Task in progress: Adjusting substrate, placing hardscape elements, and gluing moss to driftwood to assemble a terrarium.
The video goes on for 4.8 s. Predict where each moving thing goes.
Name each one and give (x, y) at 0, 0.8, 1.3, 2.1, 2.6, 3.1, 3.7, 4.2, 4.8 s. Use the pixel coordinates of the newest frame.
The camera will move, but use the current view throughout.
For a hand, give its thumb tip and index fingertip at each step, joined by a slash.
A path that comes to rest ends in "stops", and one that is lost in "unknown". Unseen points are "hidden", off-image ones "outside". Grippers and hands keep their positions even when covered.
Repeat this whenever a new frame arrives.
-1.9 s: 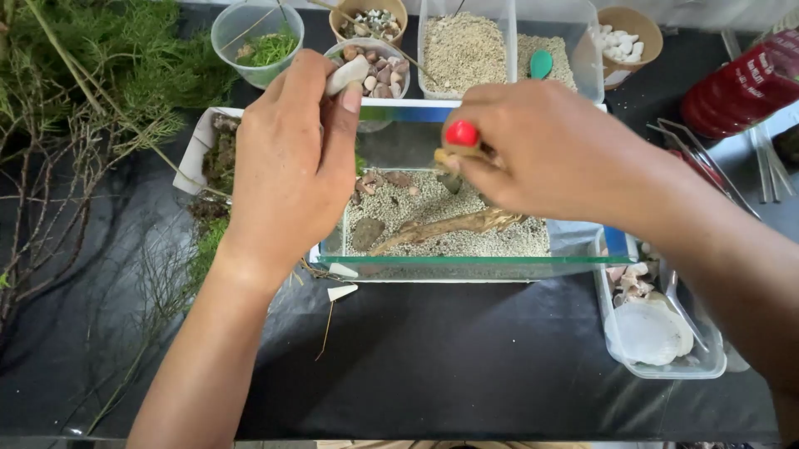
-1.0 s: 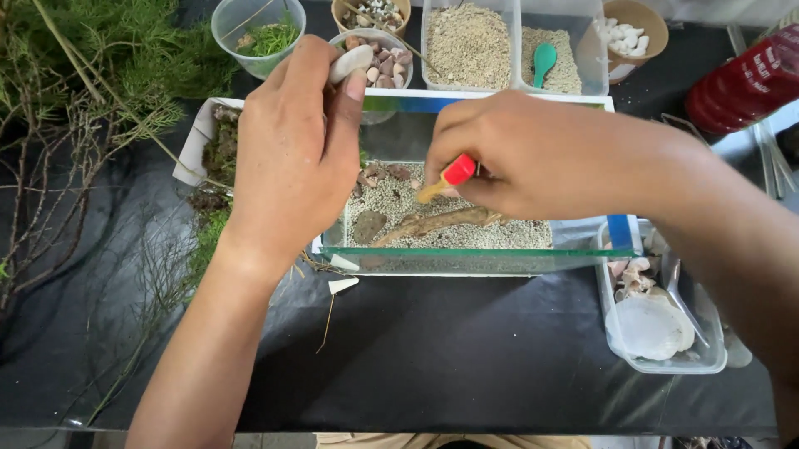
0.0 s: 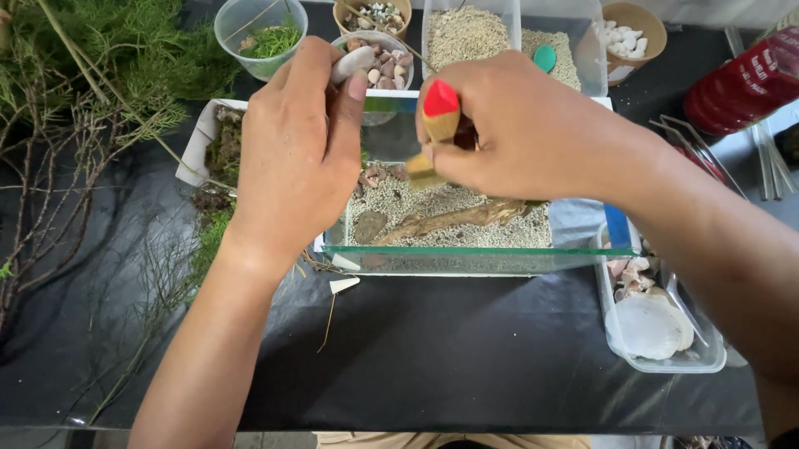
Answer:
wooden paintbrush with red tip: (433, 135) (407, 147) (408, 139) (409, 136) (398, 165) (402, 158) (401, 183) (402, 178) (392, 179)
right hand: (446, 147)/(454, 152) (399, 164)/(440, 173) (397, 155)/(424, 169) (411, 159)/(445, 162) (383, 184)/(424, 183) (388, 173)/(433, 166) (417, 194)/(405, 203) (418, 189)/(405, 197) (410, 186)/(408, 190)

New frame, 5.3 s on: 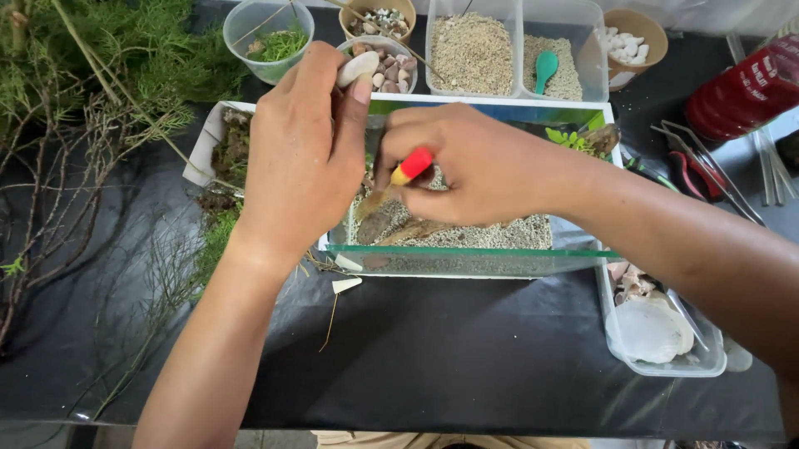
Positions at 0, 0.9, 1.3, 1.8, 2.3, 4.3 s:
wooden paintbrush with red tip: (393, 185) (408, 188) (401, 170) (409, 156) (393, 196) (712, 97)
right hand: (408, 189)/(386, 193) (426, 201)/(411, 208) (407, 180)/(417, 182) (418, 168)/(413, 169) (394, 206)/(383, 206) (745, 64)/(747, 53)

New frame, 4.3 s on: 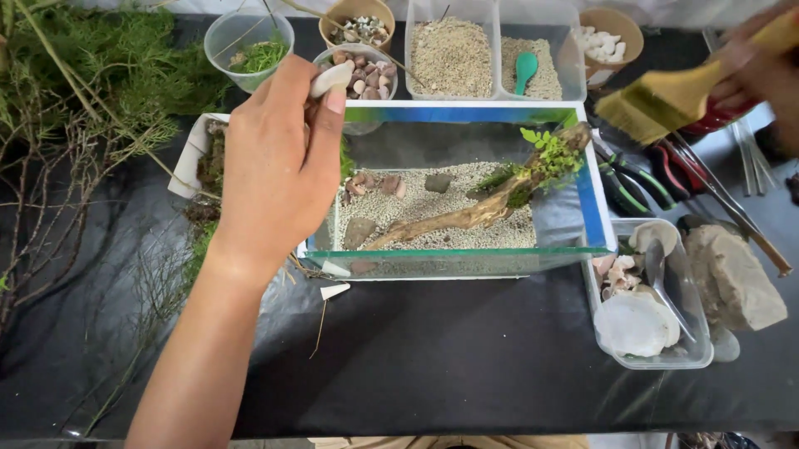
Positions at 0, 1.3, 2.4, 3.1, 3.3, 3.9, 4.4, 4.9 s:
wooden paintbrush with red tip: (680, 94) (618, 136) stops
flat white stone: (331, 80) (348, 89) (426, 154) hidden hidden hidden hidden hidden
left hand: (337, 90)/(321, 112) (351, 105)/(343, 103) (338, 87)/(338, 105) (320, 79)/(311, 96) (320, 79)/(314, 94) (330, 82)/(319, 101) (337, 84)/(323, 104) (340, 87)/(325, 105)
right hand: (719, 59)/(719, 48) (673, 121)/(677, 99) (426, 170)/(430, 159) (410, 174)/(396, 177) (408, 184)/(401, 182) (405, 185)/(406, 183) (393, 184)/(401, 184) (401, 187)/(399, 185)

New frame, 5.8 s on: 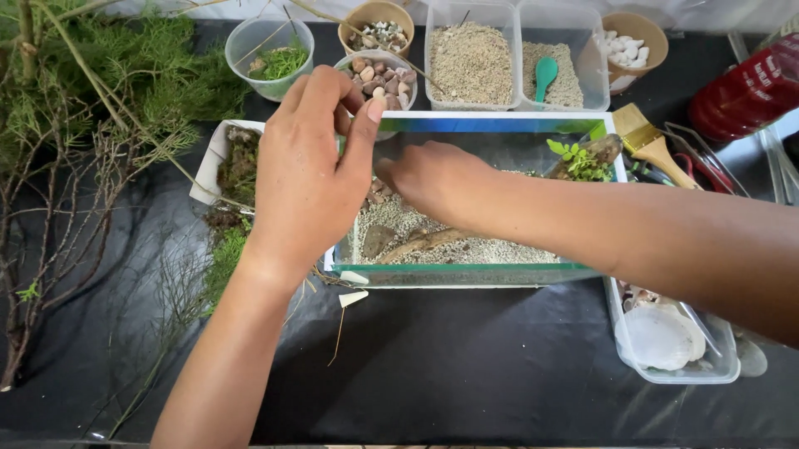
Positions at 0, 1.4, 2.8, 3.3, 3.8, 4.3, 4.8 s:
right hand: (411, 197)/(404, 188) (416, 196)/(419, 197) (406, 193)/(401, 195) (385, 248)/(383, 253) (381, 250)/(369, 253) (379, 250)/(379, 253) (379, 251)/(380, 257)

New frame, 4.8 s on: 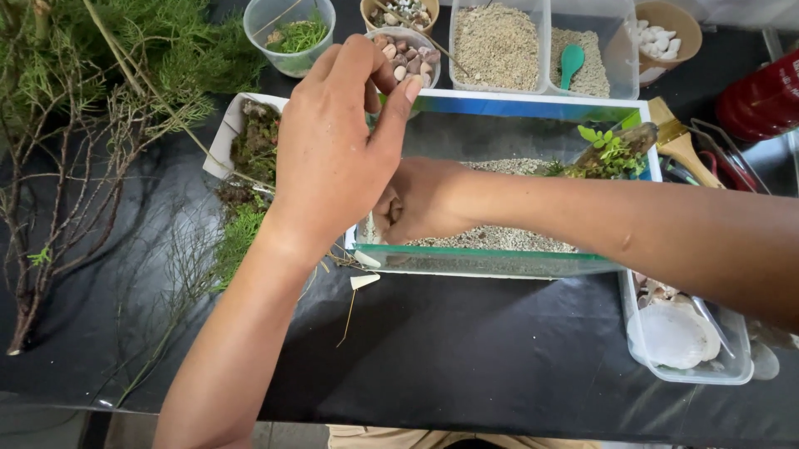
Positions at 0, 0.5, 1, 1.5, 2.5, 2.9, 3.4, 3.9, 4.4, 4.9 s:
driftwood branch with moss and fern: (608, 156) (608, 156) (608, 156) (608, 156) (608, 156) (608, 156) (473, 224) stops
left hand: (412, 83)/(379, 98) (412, 84)/(383, 99) (410, 85)/(381, 99) (412, 85)/(382, 98) (410, 85)/(380, 102) (400, 81)/(374, 101) (430, 105)/(405, 108) (415, 187)/(412, 204) (401, 189)/(390, 210) (402, 199)/(394, 206)
right hand: (395, 234)/(396, 240) (395, 229)/(386, 237) (397, 229)/(389, 240) (396, 227)/(384, 239) (404, 214)/(398, 223) (427, 188)/(418, 204) (474, 240)/(472, 215) (464, 230)/(472, 220) (467, 230)/(479, 225) (468, 227)/(484, 222)

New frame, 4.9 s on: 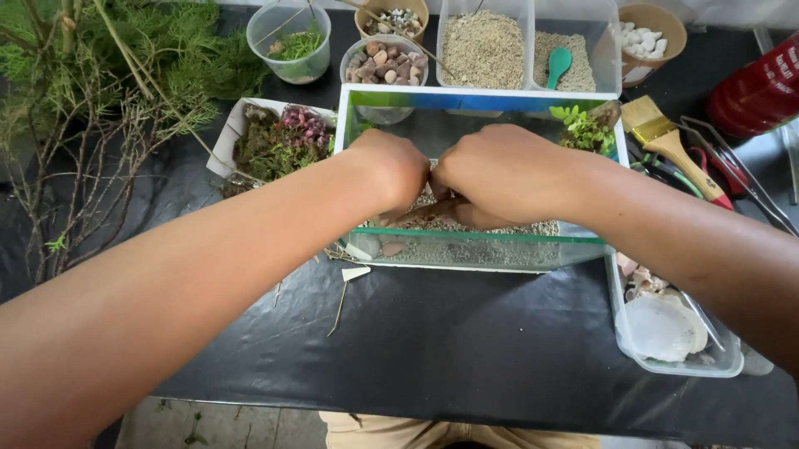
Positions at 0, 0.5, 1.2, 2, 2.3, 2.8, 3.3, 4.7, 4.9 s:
left hand: (393, 192)/(386, 199) (385, 211)/(389, 201) (389, 205)/(373, 204) (401, 226)/(390, 210) (398, 224)/(392, 212) (402, 222)/(391, 217) (398, 221)/(394, 210) (408, 217)/(403, 208) (416, 214)/(404, 205)

